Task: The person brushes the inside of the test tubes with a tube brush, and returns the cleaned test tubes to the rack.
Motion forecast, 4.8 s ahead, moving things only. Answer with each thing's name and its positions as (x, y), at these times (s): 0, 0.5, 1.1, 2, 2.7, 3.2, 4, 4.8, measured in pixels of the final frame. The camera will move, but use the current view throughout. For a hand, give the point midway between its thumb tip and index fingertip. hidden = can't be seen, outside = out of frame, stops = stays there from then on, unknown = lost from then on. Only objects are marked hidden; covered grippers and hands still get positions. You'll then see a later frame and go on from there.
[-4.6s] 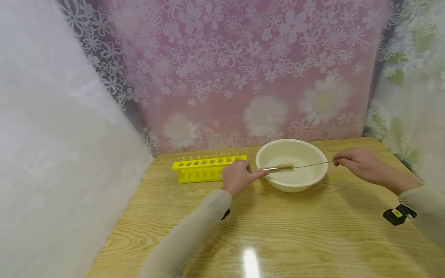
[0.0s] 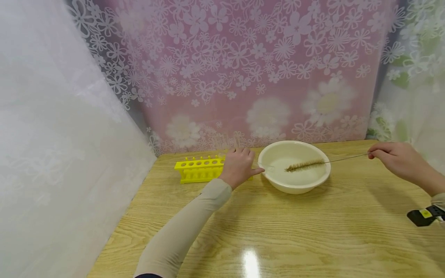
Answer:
wire-handled tube brush: (327, 161) (327, 163) (327, 164) (325, 162) (322, 162) (322, 163) (318, 161) hidden
clear glass test tube: (256, 166) (256, 166) (257, 155) (212, 140) (206, 139) (209, 141) (209, 148) hidden
left hand: (261, 165) (262, 164) (259, 159) (223, 138) (212, 137) (218, 144) (220, 153) unknown
right hand: (371, 150) (371, 151) (370, 152) (367, 148) (364, 149) (363, 150) (356, 148) unknown

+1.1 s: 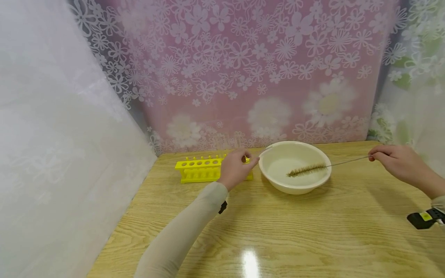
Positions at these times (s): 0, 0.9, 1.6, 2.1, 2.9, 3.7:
wire-handled tube brush: (328, 165) (326, 163) (323, 163) (323, 164) (319, 162) hidden
clear glass test tube: (258, 155) (213, 140) (207, 139) (210, 141) (210, 148) hidden
left hand: (260, 160) (224, 138) (213, 137) (219, 144) (221, 153) unknown
right hand: (372, 153) (368, 149) (365, 150) (364, 151) (357, 149) unknown

